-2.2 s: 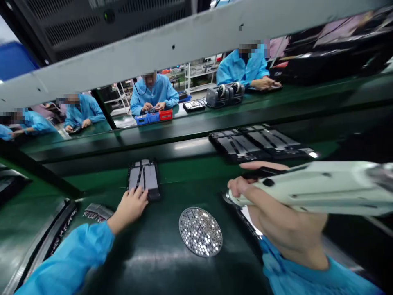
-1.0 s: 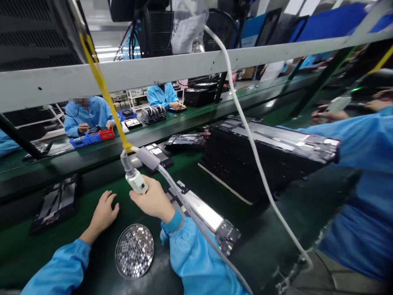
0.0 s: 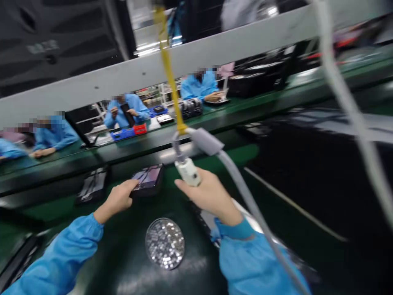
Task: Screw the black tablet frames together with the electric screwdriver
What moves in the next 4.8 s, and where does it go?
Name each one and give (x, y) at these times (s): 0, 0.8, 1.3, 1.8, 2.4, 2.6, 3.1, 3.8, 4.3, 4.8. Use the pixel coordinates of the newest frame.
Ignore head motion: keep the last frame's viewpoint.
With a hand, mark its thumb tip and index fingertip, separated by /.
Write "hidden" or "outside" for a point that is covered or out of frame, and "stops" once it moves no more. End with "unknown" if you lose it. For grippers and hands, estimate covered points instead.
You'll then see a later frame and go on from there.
white electric screwdriver: (187, 170) (184, 182) (188, 183) (185, 183) (177, 186) (157, 199) (136, 213) (136, 215) (112, 215) (115, 215)
black tablet frame: (146, 179) (112, 292) stops
left hand: (128, 196)/(138, 184) (77, 254)/(78, 246) (71, 249)/(75, 248) (131, 221)/(134, 217) (134, 238)/(141, 229) (138, 251)/(141, 230) (140, 261)/(137, 241) (139, 261)/(140, 243) stops
right hand: (175, 182)/(181, 183) (168, 190)/(174, 187) (167, 189)/(176, 184) (163, 192)/(172, 185) (158, 193)/(165, 186) (148, 203)/(147, 195) (136, 220)/(132, 211) (136, 220)/(132, 212) (118, 222)/(113, 212) (120, 223)/(115, 215)

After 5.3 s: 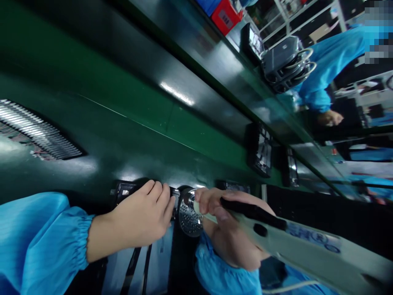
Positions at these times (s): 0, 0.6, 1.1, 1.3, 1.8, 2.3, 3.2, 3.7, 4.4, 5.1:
white electric screwdriver: (295, 241) (348, 266) (296, 226) (293, 226) (295, 228) (315, 285) (249, 255) (271, 270) outside outside
black tablet frame: (141, 243) (141, 243) (141, 243) (141, 243) (141, 243) (141, 243) (141, 243) (141, 243) (148, 267) (165, 79)
left hand: (172, 218)/(174, 197) (171, 217)/(172, 196) (172, 219)/(173, 197) (172, 219)/(174, 197) (173, 219)/(174, 196) (173, 220)/(174, 194) (173, 221)/(172, 197) (172, 220)/(172, 195) (168, 232)/(166, 213) (154, 126)/(161, 113)
right hand: (216, 205)/(227, 199) (246, 215)/(269, 207) (234, 199)/(248, 191) (233, 197)/(246, 191) (236, 199)/(253, 190) (211, 231)/(233, 222) (199, 228)/(208, 225) (198, 227)/(215, 223) (344, 242)/(378, 244) (391, 235)/outside

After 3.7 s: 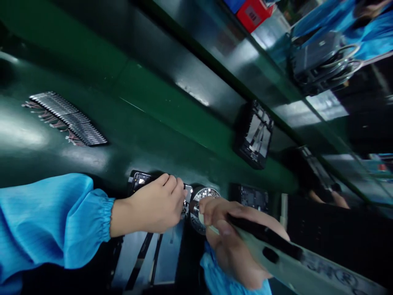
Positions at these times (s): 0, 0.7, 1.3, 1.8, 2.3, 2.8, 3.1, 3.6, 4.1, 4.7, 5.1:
white electric screwdriver: (295, 262) outside outside (365, 215) (338, 190) (334, 193) (336, 196) (341, 199) (350, 204) outside (341, 237)
black tablet frame: (151, 235) (158, 246) (187, 74) (162, 42) stops
black tablet frame: (256, 134) (256, 134) (256, 134) (259, 113) (214, 149) (150, 223) stops
left hand: (184, 213)/(185, 190) (179, 224)/(178, 206) (172, 121)/(179, 108) (230, 130)/(237, 120) (160, 164)/(188, 151) (108, 216)/(109, 199) (93, 142)/(84, 138) (113, 141)/(106, 139) (186, 168)/(186, 167) (174, 189)/(185, 169) (180, 206)/(190, 186)
right hand: (215, 218)/(234, 213) (387, 253)/outside outside (361, 205)/(344, 193) (319, 185)/(314, 176) (310, 185)/(310, 178) (307, 186)/(308, 181) (308, 190)/(314, 181) (308, 192)/(315, 187) (304, 208)/(329, 198) (260, 204)/(279, 193)

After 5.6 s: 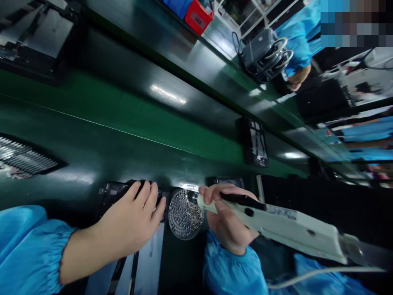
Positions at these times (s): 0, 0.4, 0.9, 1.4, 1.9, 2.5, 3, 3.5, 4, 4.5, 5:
white electric screwdriver: (276, 224) (306, 245) (259, 228) (253, 229) (258, 226) (293, 230) (276, 221) (310, 262) (254, 266) (238, 254) (235, 253)
right hand: (216, 201)/(225, 192) (232, 215)/(249, 199) (196, 205)/(204, 193) (192, 203)/(199, 195) (193, 202)/(202, 193) (224, 204)/(240, 192) (215, 200)/(226, 191) (226, 221)/(248, 208) (188, 227)/(196, 213) (184, 224)/(191, 215) (181, 225)/(188, 211)

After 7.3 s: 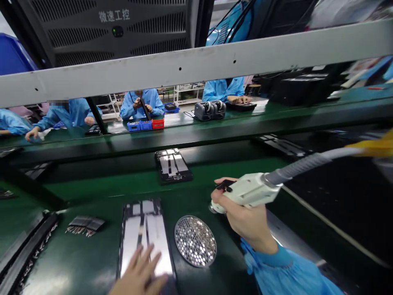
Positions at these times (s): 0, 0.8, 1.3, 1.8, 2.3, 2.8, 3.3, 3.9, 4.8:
white electric screwdriver: (247, 192) (221, 180) (224, 177) (222, 179) (222, 181) (226, 184) stops
black tablet frame: (173, 165) (163, 160) (145, 207) (147, 268) stops
right hand: (213, 189)/(218, 182) (205, 183)/(205, 175) (211, 183)/(211, 176) (209, 184)/(209, 177) (209, 185)/(207, 176) (210, 188)/(210, 177) stops

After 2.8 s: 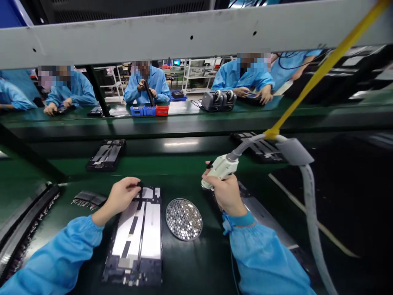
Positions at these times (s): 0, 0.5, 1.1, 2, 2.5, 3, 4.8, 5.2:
white electric screwdriver: (220, 170) (219, 168) (221, 171) (220, 169) (227, 171) (188, 184) hidden (161, 189)
left hand: (139, 185)/(138, 183) (162, 189)/(160, 187) (160, 201)/(163, 194) (154, 204)/(161, 193) (153, 207)/(156, 192) (154, 231)/(162, 214) (162, 240)/(166, 215) (162, 235)/(165, 214)
right hand: (203, 173)/(205, 164) (203, 174)/(204, 163) (203, 176)/(207, 165) (203, 175)/(204, 164) (206, 175)/(211, 164) (175, 191)/(175, 181) unknown

